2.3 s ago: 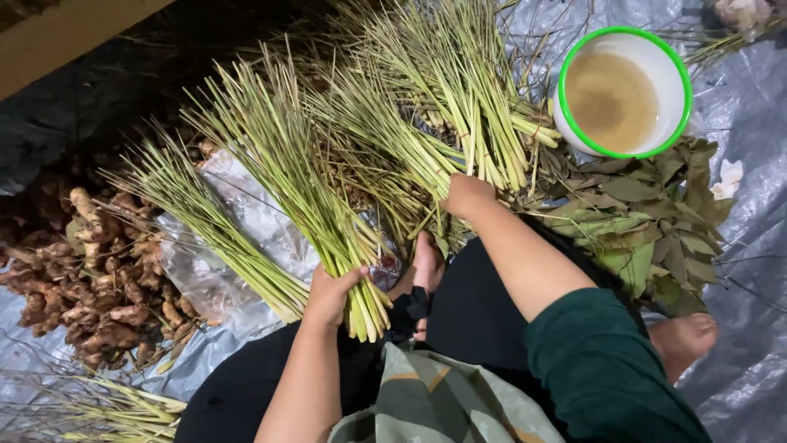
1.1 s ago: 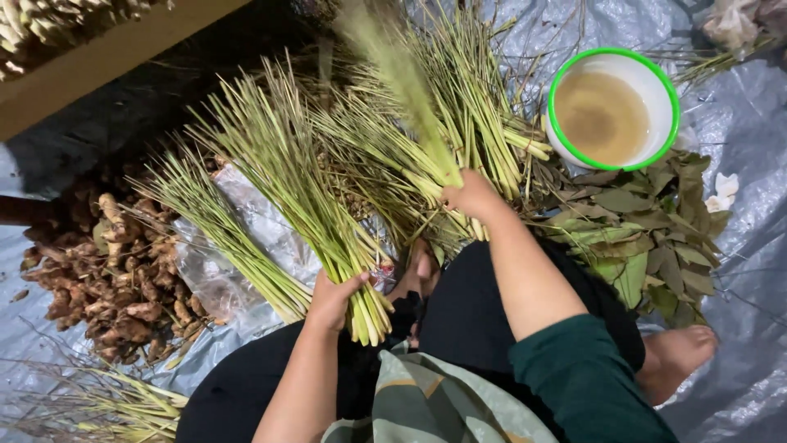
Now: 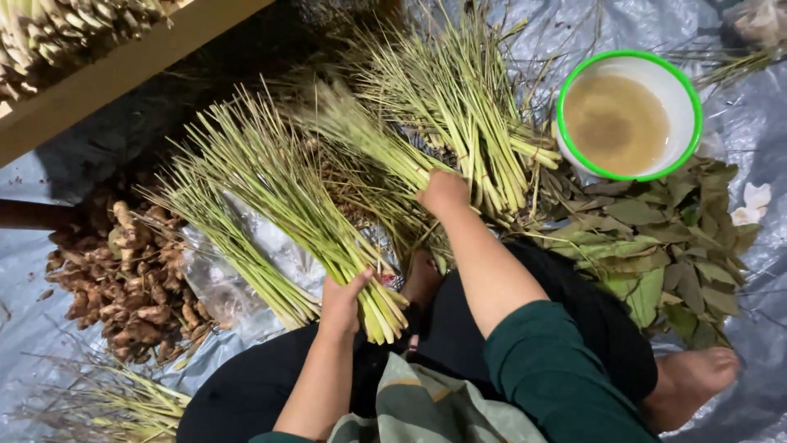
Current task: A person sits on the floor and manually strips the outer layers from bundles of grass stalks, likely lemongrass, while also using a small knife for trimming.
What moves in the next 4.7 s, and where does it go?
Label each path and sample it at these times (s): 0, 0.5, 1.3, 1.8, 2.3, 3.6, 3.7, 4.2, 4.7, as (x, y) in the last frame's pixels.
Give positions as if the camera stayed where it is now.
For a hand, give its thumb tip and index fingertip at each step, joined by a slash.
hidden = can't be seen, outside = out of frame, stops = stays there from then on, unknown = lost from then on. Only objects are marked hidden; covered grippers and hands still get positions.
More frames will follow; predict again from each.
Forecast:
thick bundle of pale green lemongrass: (307, 219) (356, 188) (318, 215) (331, 204) (408, 149) (378, 198) stops
bundle of long leafy lemongrass: (381, 145) (518, 102) (397, 160) (463, 107) (553, 98) (170, 281) (215, 264) (225, 217) (250, 222)
left hand: (371, 273)/(351, 259) (427, 265)/(401, 241) (386, 267)/(367, 251) (403, 267)/(376, 246) (434, 199)/(380, 189) (271, 252)/(266, 258) (306, 250)/(289, 250) (351, 289)/(323, 250) (335, 292)/(317, 261)
right hand: (421, 194)/(437, 183) (493, 168)/(505, 155) (440, 205)/(442, 205) (467, 178)/(481, 166) (516, 146)/(533, 135) (428, 222)/(403, 216) (399, 234)/(363, 240) (347, 275)/(335, 290) (350, 308)/(343, 282)

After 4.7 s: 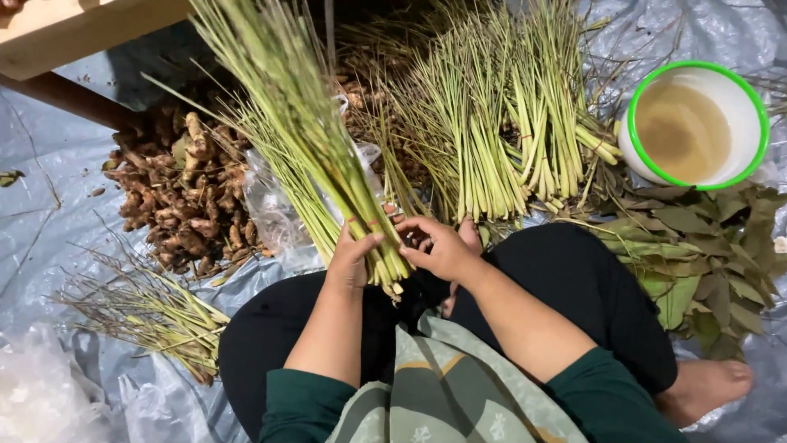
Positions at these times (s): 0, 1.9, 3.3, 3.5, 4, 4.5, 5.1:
bundle of long leafy lemongrass: (322, 154) (288, 148) (276, 153) (273, 160) (324, 173) (336, 156) (341, 160)
left hand: (390, 237)/(374, 207) (370, 206)/(349, 194) (363, 209)/(347, 205) (356, 207)/(338, 202) (374, 219)/(374, 209) (410, 234)/(386, 214) (403, 230)/(378, 214)
right hand: (401, 254)/(398, 229) (439, 283)/(435, 286) (411, 245)/(414, 257) (421, 254)/(426, 266) (417, 243)/(420, 251) (411, 248)/(414, 245) (409, 238)/(410, 249)

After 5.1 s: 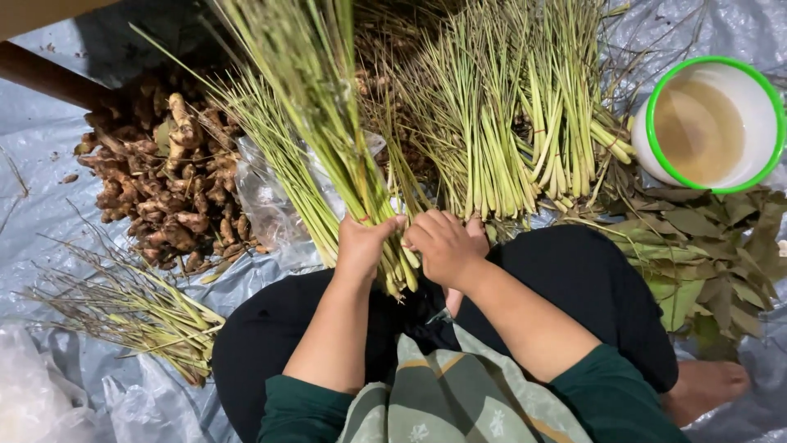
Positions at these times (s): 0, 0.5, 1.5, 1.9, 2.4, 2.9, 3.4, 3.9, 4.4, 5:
bundle of long leafy lemongrass: (342, 148) (340, 152) (262, 136) (361, 143) (359, 158) (370, 157) (356, 160) (358, 156) (372, 162) (379, 171)
left hand: (404, 222)/(378, 205) (403, 221)/(381, 205) (356, 201)/(335, 195) (404, 219)/(385, 206) (398, 219)/(383, 208) (406, 219)/(396, 210) (402, 213)/(391, 207) (407, 219)/(396, 210) (410, 219)/(403, 218) (408, 212)/(403, 217)
right hand: (413, 232)/(413, 243) (433, 240)/(419, 252) (424, 238)/(423, 234) (407, 232)/(413, 200) (421, 231)/(419, 213) (406, 231)/(407, 207) (420, 225)/(421, 204) (484, 174)/(486, 164) (420, 211)/(418, 214) (425, 220)/(415, 238)

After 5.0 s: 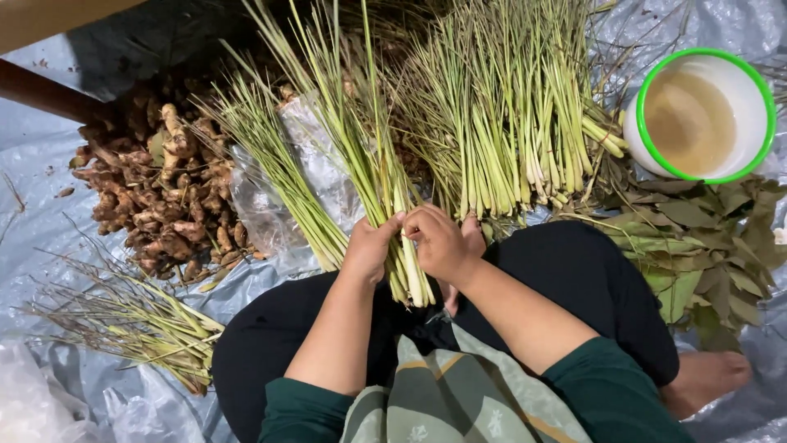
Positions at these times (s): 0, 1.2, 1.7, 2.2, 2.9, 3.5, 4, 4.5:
bundle of long leafy lemongrass: (371, 172) (264, 168) (310, 146) (347, 171) (357, 172) (376, 170) stops
left hand: (402, 212)/(397, 217) (327, 188)/(329, 194) (367, 203)/(360, 207) (375, 208)/(383, 204) (383, 208)/(383, 203) (407, 220)/(398, 214) (414, 233)/(398, 220) (401, 211)/(398, 221)
right hand: (418, 218)/(409, 236) (419, 252)/(411, 273) (414, 232)/(410, 222) (405, 225)/(403, 217) (430, 202)/(426, 192) (409, 211)/(413, 216) (412, 214)/(413, 212) (407, 225)/(408, 227)

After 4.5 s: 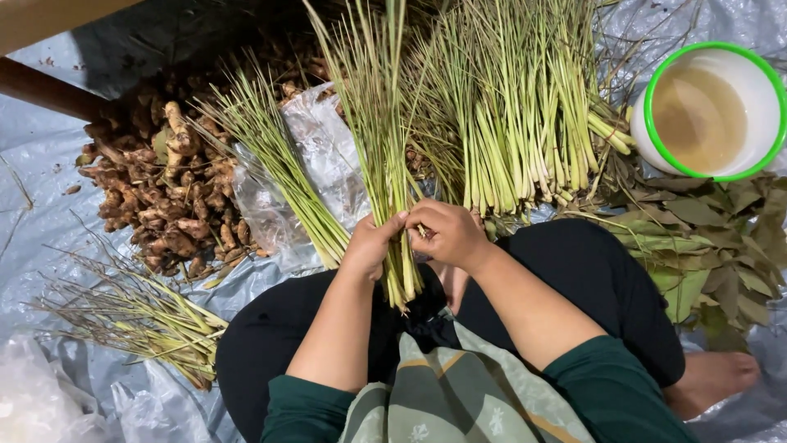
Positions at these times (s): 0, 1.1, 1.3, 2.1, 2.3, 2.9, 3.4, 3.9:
bundle of long leafy lemongrass: (381, 172) (343, 169) (351, 172) (298, 175) (298, 178) (311, 162) (318, 178) (352, 180)
left hand: (403, 211)/(400, 222) (377, 203)/(378, 207) (383, 205)/(380, 208) (344, 195)/(347, 200) (334, 196)/(338, 201) (361, 194)/(354, 202) (355, 196)/(357, 195) (382, 205)/(381, 197)
right hand: (408, 226)/(409, 227) (387, 247)/(391, 228) (390, 239)/(393, 228) (393, 256)/(409, 271) (398, 267)/(412, 280) (419, 217)/(416, 213) (443, 196)/(444, 189) (402, 236)/(398, 227)

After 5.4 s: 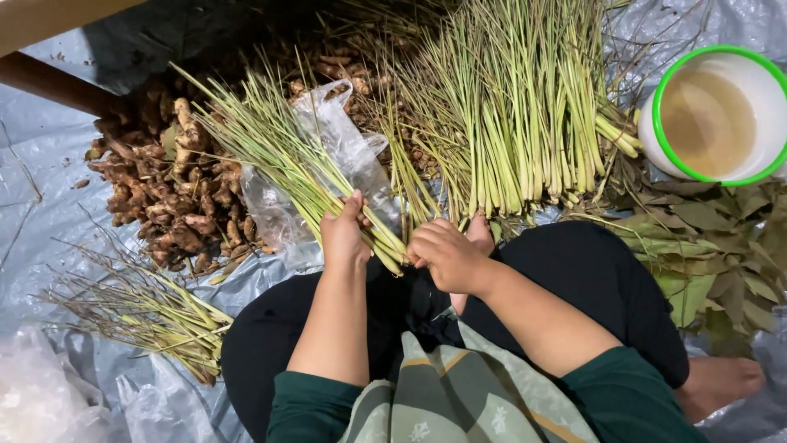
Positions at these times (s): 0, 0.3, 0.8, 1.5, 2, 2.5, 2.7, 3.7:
bundle of long leafy lemongrass: (310, 182) (309, 185) (311, 191) (297, 187) (276, 163) (257, 165) (252, 165) (238, 188)
left hand: (354, 192)/(352, 201) (351, 195)/(349, 205) (347, 196)/(347, 206) (341, 194)/(335, 199) (349, 195)/(346, 192) (340, 198)/(338, 196) (336, 199)/(333, 197) (338, 213)/(335, 210)
right hand: (408, 254)/(419, 261) (407, 255)/(421, 262) (412, 255)/(423, 267) (428, 233)/(426, 253) (416, 243)/(416, 225) (420, 240)/(413, 233) (422, 233)/(415, 239) (414, 240)/(410, 236)

